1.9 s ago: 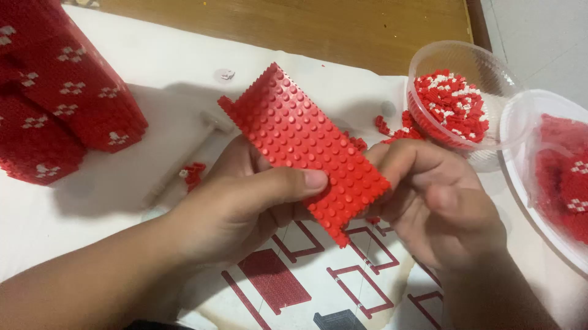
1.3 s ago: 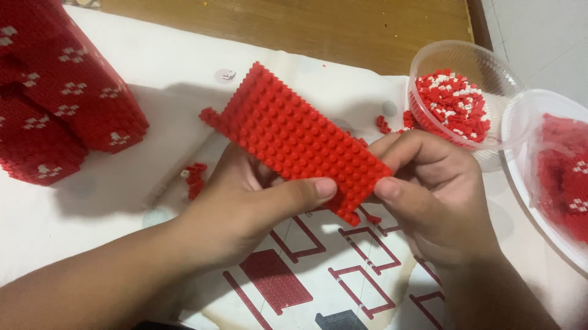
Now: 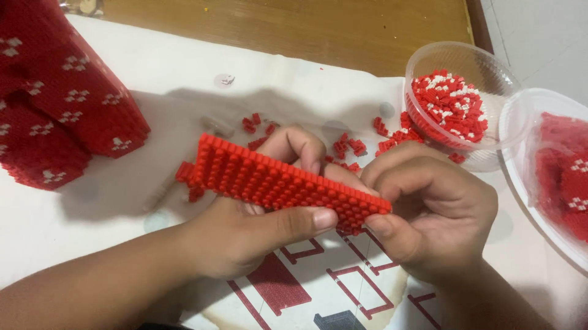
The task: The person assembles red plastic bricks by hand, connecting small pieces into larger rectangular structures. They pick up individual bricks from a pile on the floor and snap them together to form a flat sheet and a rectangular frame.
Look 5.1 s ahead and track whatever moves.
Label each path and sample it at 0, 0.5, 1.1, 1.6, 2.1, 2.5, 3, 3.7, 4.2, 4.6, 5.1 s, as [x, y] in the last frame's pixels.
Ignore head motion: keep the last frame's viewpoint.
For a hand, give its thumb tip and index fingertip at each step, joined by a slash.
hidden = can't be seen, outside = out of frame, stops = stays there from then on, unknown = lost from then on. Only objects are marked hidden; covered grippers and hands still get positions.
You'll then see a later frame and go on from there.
flat red brick plate: [287, 183] [285, 141] [349, 132] [338, 147] [345, 153] [343, 148] [345, 155] [368, 181] [353, 161] [354, 145] [343, 145]
left hand: [331, 213]/[307, 179] [317, 161]/[322, 150] [315, 140]/[326, 125] [313, 164]/[320, 144] [314, 162]/[310, 154] [318, 144]/[314, 140] [331, 166]/[341, 155] [351, 196]/[347, 191] [325, 156]/[325, 145] [314, 138]/[303, 146] [320, 145]/[314, 141]
right hand: [369, 218]/[376, 208] [393, 176]/[354, 168] [408, 143]/[419, 134] [346, 218]/[367, 141] [361, 201]/[393, 168] [371, 161]/[380, 158] [362, 154]/[344, 159] [416, 161]/[364, 130] [375, 157]/[379, 136] [388, 150]/[401, 130] [372, 147]/[386, 127]

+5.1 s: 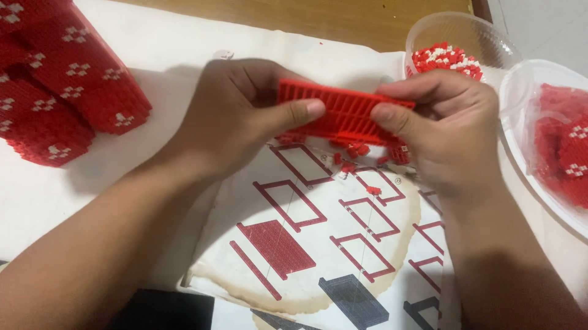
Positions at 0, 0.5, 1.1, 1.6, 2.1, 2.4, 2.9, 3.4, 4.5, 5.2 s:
flat red brick plate: [344, 114] [350, 98] [277, 175] [278, 191] [301, 197] stops
small red brick cluster: hidden [291, 132] [291, 132] [291, 132] [323, 120] [349, 110] [334, 132] [339, 129] [326, 135] [331, 135]
left hand: [322, 106]/[317, 103] [305, 84]/[301, 83] [268, 44]/[273, 70] [294, 143]/[282, 135] [331, 127]/[339, 128] [343, 114]/[353, 91] [324, 143]/[350, 125] [326, 133]/[346, 119] [312, 134]/[329, 128] [320, 134]/[336, 129]
right hand: [373, 110]/[386, 90] [400, 101]/[416, 79] [358, 189]/[316, 201] [320, 227]/[316, 212] [412, 111]/[385, 145] [425, 98]/[417, 109] [407, 135]/[391, 136] [441, 144]/[449, 157] [404, 126]/[390, 131] [471, 45]/[479, 89]

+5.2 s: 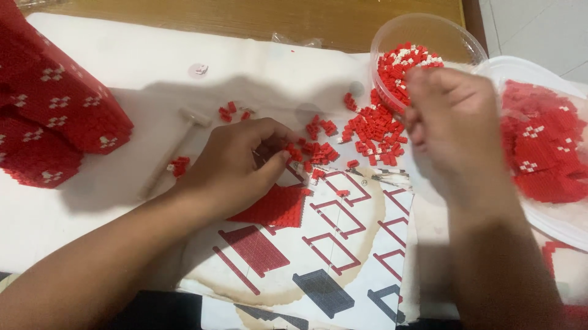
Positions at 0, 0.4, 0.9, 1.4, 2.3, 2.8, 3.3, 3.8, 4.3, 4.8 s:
small red brick cluster: [293, 152] [294, 152] [295, 152] [296, 153] [310, 149] [311, 152] [311, 157] [313, 150] [317, 150] [315, 144]
left hand: [282, 153]/[298, 146] [284, 155]/[296, 145] [286, 157]/[298, 147] [288, 157]/[299, 149] [294, 154]/[300, 127] [297, 154]/[310, 139] [294, 156]/[312, 142] [297, 153]/[307, 142] [301, 166]/[301, 135] [305, 153]/[304, 145]
right hand: [410, 70]/[416, 112] [391, 136]/[368, 109] [391, 146]/[376, 120] [384, 145]/[374, 101] [351, 123]/[343, 150] [326, 151]/[327, 172] [329, 158]/[331, 179] [325, 152]/[321, 163] [324, 157]/[332, 152] [315, 150]/[318, 137]

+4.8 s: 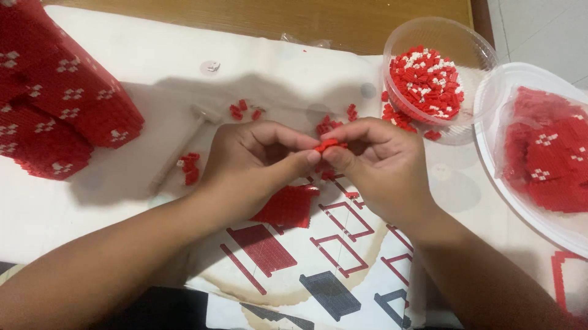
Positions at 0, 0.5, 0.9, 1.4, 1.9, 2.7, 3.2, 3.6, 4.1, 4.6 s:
small red brick cluster: [329, 146] [331, 145] [331, 145] [328, 131] [313, 148] [318, 147] [325, 149] [327, 150] [326, 150] [303, 124]
left hand: [318, 154]/[317, 147] [320, 154]/[322, 146] [318, 156]/[322, 147] [320, 155]/[326, 149] [306, 162]/[317, 159] [319, 156]/[320, 140] [320, 161]/[325, 142] [321, 163]/[320, 151] [320, 161]/[323, 149] [295, 122]/[301, 126]
right hand: [328, 152]/[331, 139] [329, 148]/[339, 148] [328, 150]/[340, 149] [329, 136]/[335, 141] [318, 146]/[317, 136] [337, 144]/[330, 139] [335, 144]/[335, 142] [336, 139]/[335, 142] [333, 138]/[334, 142] [329, 133]/[326, 124]

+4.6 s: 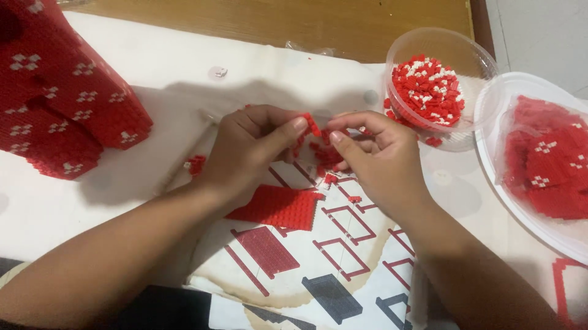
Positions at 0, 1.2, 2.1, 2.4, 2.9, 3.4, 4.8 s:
small red brick cluster: [310, 126] [322, 147] [326, 146] [327, 143] [329, 142] [331, 146] [330, 161]
left hand: [302, 124]/[307, 128] [308, 151]/[319, 148] [319, 152]/[317, 136] [316, 151]/[313, 138] [320, 152]/[319, 142] [317, 157]/[320, 138] [319, 163]/[325, 150]
right hand: [334, 135]/[331, 127] [325, 144]/[326, 141] [333, 153]/[336, 138] [334, 153]/[332, 132] [336, 147]/[331, 130] [334, 144]/[334, 140] [336, 166]/[340, 155]

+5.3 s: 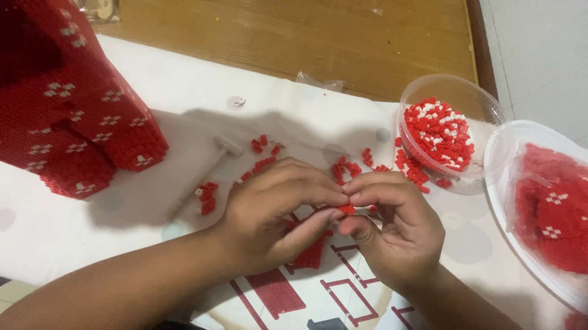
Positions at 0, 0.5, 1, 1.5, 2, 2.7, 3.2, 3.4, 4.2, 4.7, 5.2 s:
small red brick cluster: [346, 210] [346, 217] [344, 219] [346, 220] [336, 203] [331, 191] [331, 197] [331, 204] [318, 170] [343, 215] [371, 176]
left hand: [337, 213]/[343, 201] [339, 219]/[344, 208] [341, 219]/[341, 213] [342, 219]/[340, 212] [336, 207]/[338, 196] [327, 192]/[330, 178] [328, 204]/[332, 189] [333, 210]/[331, 201] [318, 174]/[319, 167] [339, 215]/[343, 208] [298, 270]/[324, 240]
right hand: [347, 227]/[359, 202] [350, 226]/[360, 211] [348, 230]/[356, 215] [349, 226]/[355, 218] [340, 227]/[342, 224] [339, 204]/[343, 190] [333, 210]/[340, 198] [334, 214]/[339, 207] [359, 195]/[356, 187] [346, 216]/[344, 206] [369, 182]/[372, 174]

